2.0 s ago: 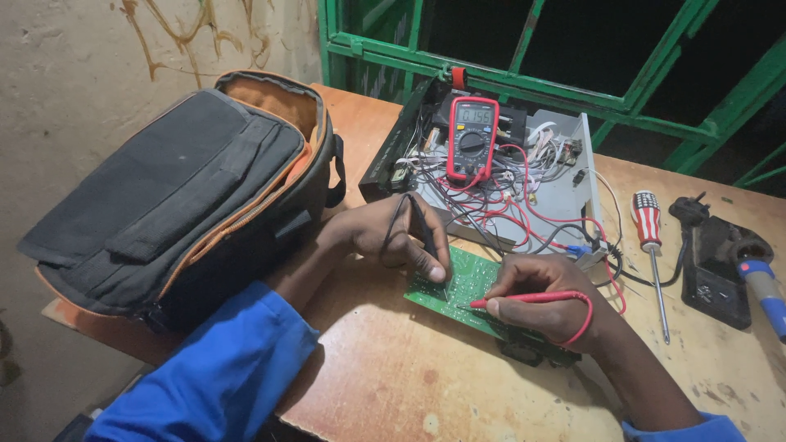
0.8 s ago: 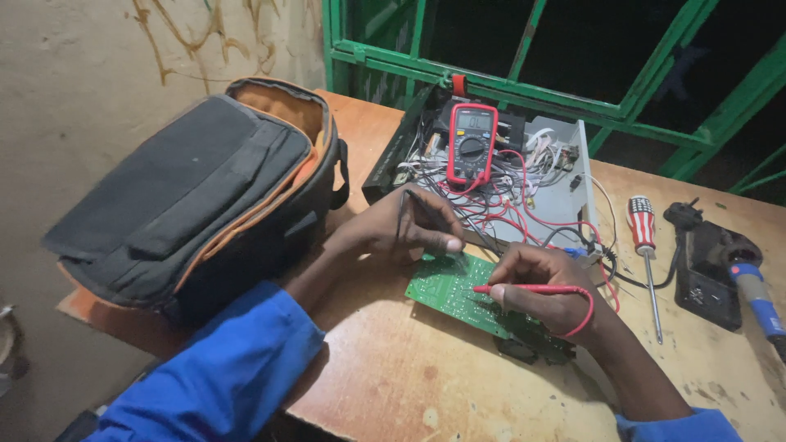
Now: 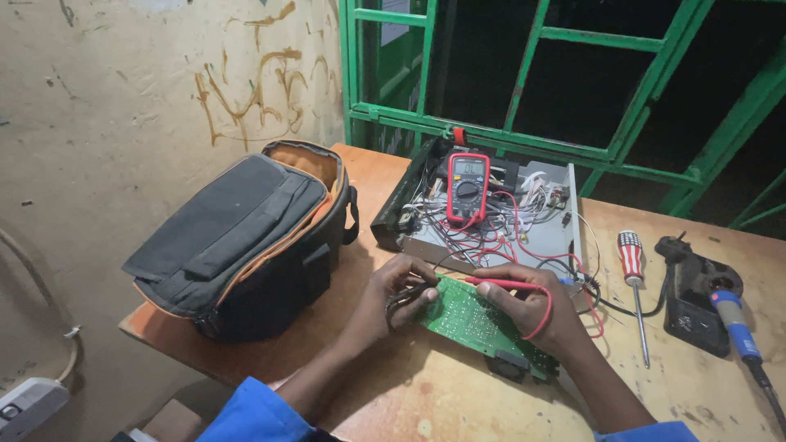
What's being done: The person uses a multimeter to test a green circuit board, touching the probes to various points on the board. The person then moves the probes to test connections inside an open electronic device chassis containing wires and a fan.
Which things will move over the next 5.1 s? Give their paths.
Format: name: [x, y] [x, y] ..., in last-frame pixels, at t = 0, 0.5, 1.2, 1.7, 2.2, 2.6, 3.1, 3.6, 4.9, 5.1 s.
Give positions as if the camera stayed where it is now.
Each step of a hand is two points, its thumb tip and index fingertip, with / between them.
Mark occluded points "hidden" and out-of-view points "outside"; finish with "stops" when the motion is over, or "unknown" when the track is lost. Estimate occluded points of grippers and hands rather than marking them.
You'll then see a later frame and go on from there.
left hand: [437, 291]/[435, 277] [444, 299]/[444, 288] stops

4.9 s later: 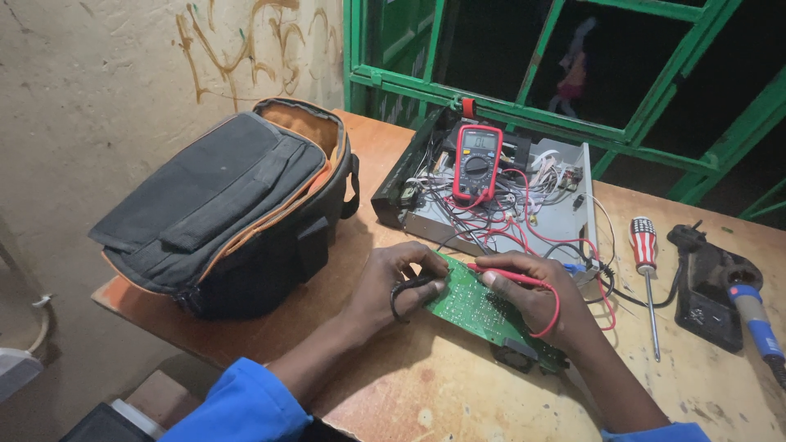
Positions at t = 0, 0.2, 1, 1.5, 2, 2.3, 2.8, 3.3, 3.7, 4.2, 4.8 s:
black test probe: [415, 281] [415, 281] [416, 282] [416, 281] [416, 281] [415, 281] [417, 281] [415, 282] [421, 282] [425, 268] [416, 268]

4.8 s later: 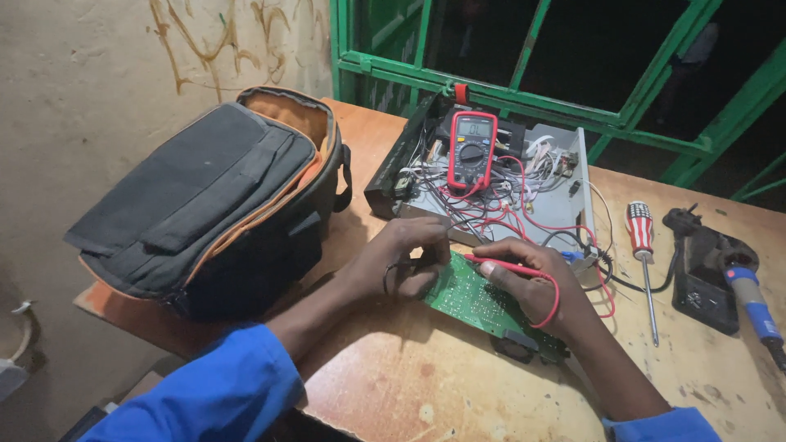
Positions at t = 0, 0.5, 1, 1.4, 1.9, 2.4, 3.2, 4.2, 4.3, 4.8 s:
green circuit board: [484, 302] [486, 299] [470, 281] [471, 282] [471, 282] [471, 282] [471, 281] [458, 281] stops
red test probe: [501, 264] [523, 263] [508, 258] [534, 263] [520, 284] [518, 286] [522, 254] [511, 289] [513, 286] [541, 251]
left hand: [437, 269]/[440, 267] [441, 269]/[444, 263] [451, 265]/[449, 261] [444, 278]/[446, 267] [439, 286]/[442, 274] [438, 285]/[441, 273] [438, 283]/[440, 271] [440, 277]/[437, 267] stops
right hand: [485, 268]/[474, 255] [499, 282]/[488, 253] [472, 316]/[473, 246] [518, 263]/[501, 252] [499, 284]/[488, 278] [498, 290]/[487, 284] [497, 260]/[491, 251] [479, 333]/[483, 293] [479, 324]/[485, 290] [523, 254]/[503, 241]

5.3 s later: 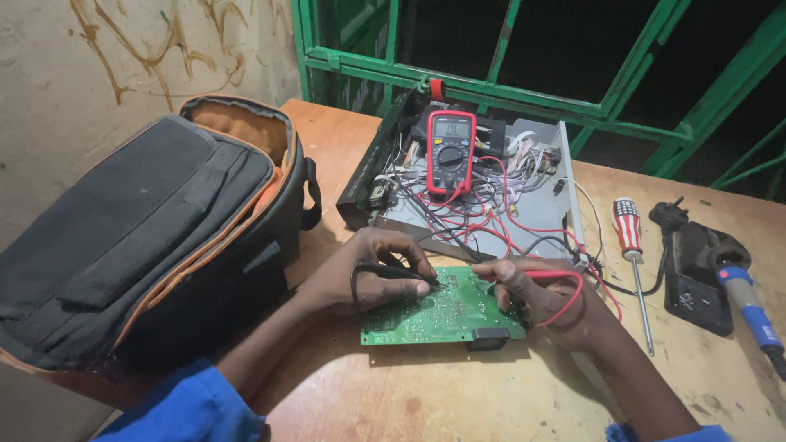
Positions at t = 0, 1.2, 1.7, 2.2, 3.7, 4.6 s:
green circuit board: [442, 307] [409, 280] [428, 287] [399, 258] stops
red multimeter: [451, 153] [451, 153] [451, 153] [451, 153] [442, 162] [441, 180]
red test probe: [528, 275] [462, 277] [476, 269] [496, 245] [474, 149] [475, 137]
black test probe: [397, 273] [427, 199] [353, 65] [482, 93] [454, 156] [440, 144]
left hand: [432, 291]/[431, 275] [463, 191]/[461, 187] [378, 60]/[378, 55] [516, 87]/[511, 89] [483, 150]/[482, 158] [476, 129]/[472, 123]
right hand: [500, 263]/[478, 274] [417, 328]/[427, 249] [470, 334]/[444, 263] [462, 258]/[464, 246] [479, 211]/[477, 201] [452, 204]/[441, 199]

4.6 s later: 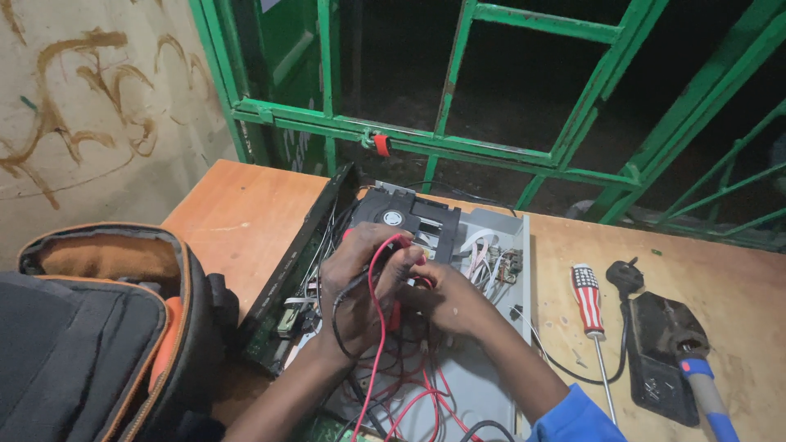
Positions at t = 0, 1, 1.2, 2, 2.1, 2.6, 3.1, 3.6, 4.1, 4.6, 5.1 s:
red multimeter: [387, 268] [469, 230] [467, 241] [583, 238] [579, 249] [559, 258] [563, 252] stops
red test probe: [414, 255] [473, 213] [460, 206] [467, 228] [463, 226] [440, 207] [436, 206] [449, 216] [476, 226] [467, 239] [475, 250]
black test probe: [375, 266] hidden hidden hidden hidden [411, 217] [409, 212] hidden hidden hidden hidden
left hand: [414, 248]/[410, 238] [463, 211]/[466, 199] [449, 198]/[451, 186] [460, 219]/[464, 219] [453, 213]/[459, 216] [423, 193]/[426, 199] [420, 192]/[425, 199] [441, 200]/[444, 199] [479, 210]/[479, 208] [468, 232]/[469, 229] [472, 242]/[479, 236]
right hand: [401, 292]/[389, 285] [482, 219]/[473, 233] [477, 228]/[473, 250] [590, 258]/[577, 244] [590, 267]/[589, 247] [565, 276]/[567, 256] [595, 261]/[603, 242] [473, 284]/[465, 271] [434, 295]/[457, 297] [403, 330]/[427, 294] [478, 278]/[470, 257]

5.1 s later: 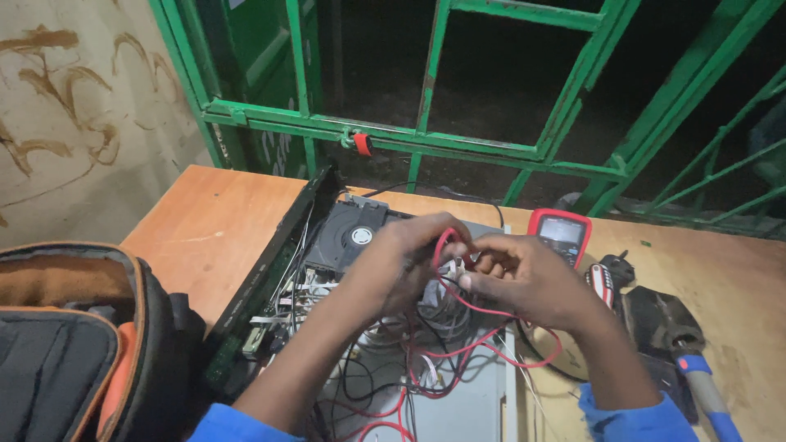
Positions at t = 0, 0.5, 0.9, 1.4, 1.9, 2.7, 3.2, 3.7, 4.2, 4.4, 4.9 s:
red test probe: [464, 253] [512, 234] [494, 240] [485, 234] [478, 237] [484, 234] stops
black test probe: hidden [455, 323] [454, 309] [451, 292] [442, 287] [428, 284] [434, 281] [432, 278] [430, 279] [433, 273] [443, 280]
left hand: [461, 246]/[469, 238] [458, 314]/[479, 304] [436, 328]/[448, 329] [455, 303]/[461, 286] [444, 308]/[456, 296] [427, 306]/[440, 299] [431, 303]/[441, 301] [428, 304]/[438, 302] [429, 305]/[439, 300] [436, 300]/[445, 295] [465, 314]/[469, 307]
right hand: [469, 281]/[460, 258] [501, 243]/[495, 248] [483, 237]/[496, 260] [481, 239]/[487, 252] [474, 234]/[485, 255] [482, 240]/[486, 254] [475, 239]/[488, 260] stops

